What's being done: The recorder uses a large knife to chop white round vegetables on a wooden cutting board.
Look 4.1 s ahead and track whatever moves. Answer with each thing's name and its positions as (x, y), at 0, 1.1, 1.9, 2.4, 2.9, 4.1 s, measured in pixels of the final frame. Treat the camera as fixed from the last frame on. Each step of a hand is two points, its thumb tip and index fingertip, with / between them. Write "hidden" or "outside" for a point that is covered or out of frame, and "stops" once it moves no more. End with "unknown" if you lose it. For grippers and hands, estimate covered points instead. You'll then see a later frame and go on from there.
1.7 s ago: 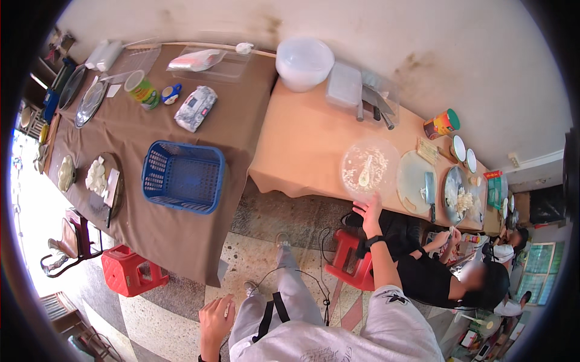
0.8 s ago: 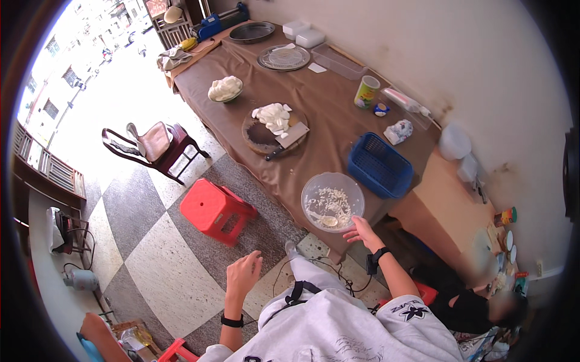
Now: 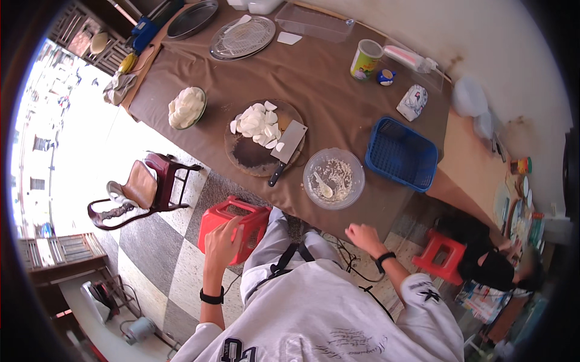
left hand: (240, 227)/(238, 219) (267, 213)/(274, 206) (262, 234)/(269, 231) (184, 167)/(192, 144) (171, 195)/(179, 186) (191, 193)/(195, 192)
right hand: (346, 231)/(352, 234) (246, 311)/(239, 308) (214, 278)/(213, 276) (225, 271)/(226, 272) (238, 271)/(239, 274) (180, 256)/(179, 250)

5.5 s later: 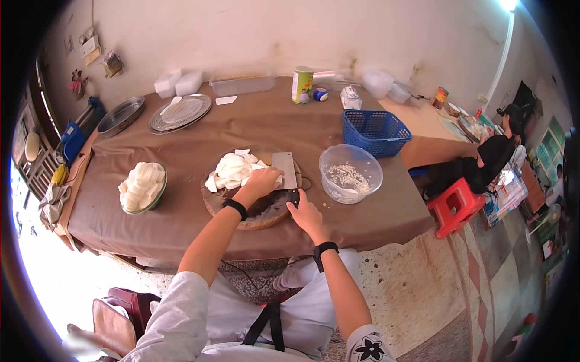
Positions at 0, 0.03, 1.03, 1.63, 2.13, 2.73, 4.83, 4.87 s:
cleaver with black handle: (285, 174) (285, 174) (291, 163) (246, 197) (247, 197) (243, 196) stops
small white radish slice: (279, 179) (278, 179) (247, 209) stops
left hand: (278, 184)/(282, 172) (277, 184)/(281, 172) (245, 219)/(245, 213) (249, 226)/(249, 216) (248, 223)/(249, 212) (249, 222)/(249, 214) (247, 228)/(248, 212) (247, 228)/(248, 212)
right hand: (289, 202)/(301, 189) (287, 202)/(300, 189) (306, 193)/(310, 189) (278, 213)/(291, 219) (278, 214)/(290, 221) stops

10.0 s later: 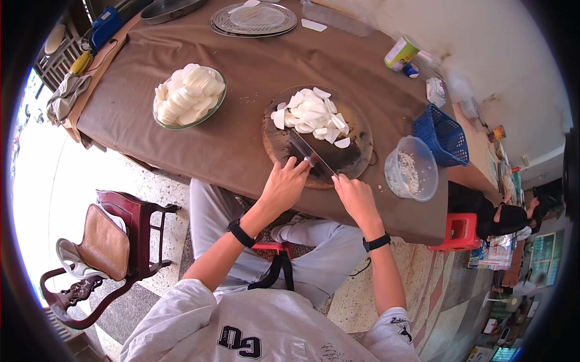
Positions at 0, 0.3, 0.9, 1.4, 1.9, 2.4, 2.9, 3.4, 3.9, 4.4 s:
cleaver with black handle: (313, 156) (310, 154) (312, 157) (311, 155) (311, 155) (319, 154) (318, 173) (318, 179) (349, 171) (351, 174)
small white radish slice: (308, 161) (307, 161) (307, 161) (306, 162) (306, 161) (304, 163) (309, 157) (311, 157) (294, 151) (309, 157)
left hand: (299, 180)/(305, 165) (298, 181)/(304, 166) (297, 180)/(304, 165) (296, 181)/(304, 165) (296, 183)/(304, 166) (293, 185)/(303, 168) (304, 154)/(311, 142) (312, 162)/(312, 156) (294, 152)/(294, 148) (304, 161)/(308, 155)
right hand: (333, 179)/(343, 187) (331, 175)/(340, 184) (332, 181)/(341, 190) (332, 179)/(341, 186) (331, 175)/(340, 183) (336, 179)/(342, 189) (329, 192)/(339, 188) (339, 200)/(349, 193) (363, 204)/(371, 208) (363, 202)/(369, 210)

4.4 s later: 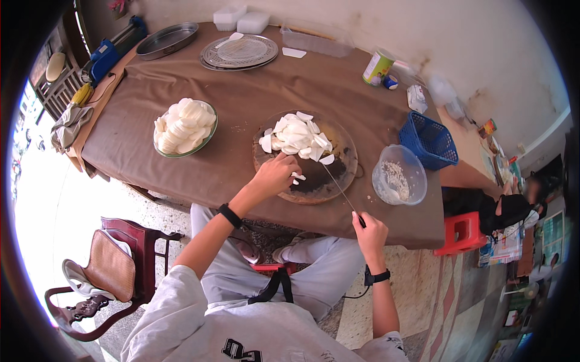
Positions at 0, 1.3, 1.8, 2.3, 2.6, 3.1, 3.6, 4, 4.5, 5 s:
cleaver with black handle: (339, 187) (334, 190) (331, 189) (321, 180) (316, 181) (310, 177) (319, 177) (320, 177) (315, 177) (316, 174)
small white radish slice: (298, 176) (298, 174) (297, 176) (305, 182) (308, 183) (308, 181) (308, 183) (307, 184) (306, 184) (311, 188)
left hand: (294, 180)/(297, 174) (298, 173)/(298, 169) (293, 181)/(299, 173) (300, 187)/(304, 180) (303, 190)/(306, 183) (304, 191)/(307, 184) (304, 192)/(305, 188) (297, 192)/(302, 183) (299, 191)/(304, 185) (311, 194)/(307, 189)
right hand: (353, 213)/(359, 220) (350, 218)/(354, 226) (347, 215)/(353, 226) (338, 200)/(346, 210) (331, 201)/(339, 211) (326, 197)/(336, 207) (335, 201)/(342, 211) (336, 200)/(344, 211) (333, 197)/(343, 207) (333, 194)/(341, 204)

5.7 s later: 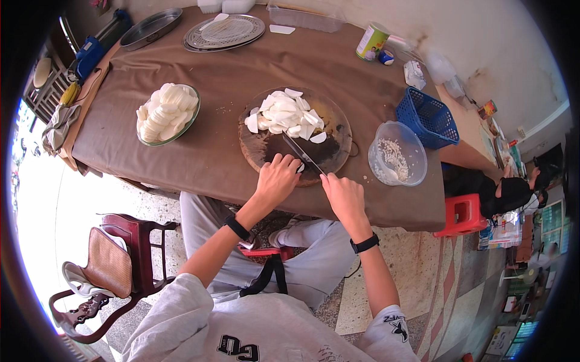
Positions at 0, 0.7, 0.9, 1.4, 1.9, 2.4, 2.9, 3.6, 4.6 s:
cleaver with black handle: (304, 155) (303, 154) (302, 154) (302, 153) (302, 154) (301, 154) (301, 154) (168, 299) (312, 135)
right hand: (322, 176)/(332, 186) (320, 175)/(331, 185) (321, 175)/(331, 185) (321, 174)/(331, 185) (319, 175)/(329, 186) (318, 176)/(328, 186) (318, 175)/(328, 185) (238, 269)/(289, 252) (335, 162)/(345, 175)

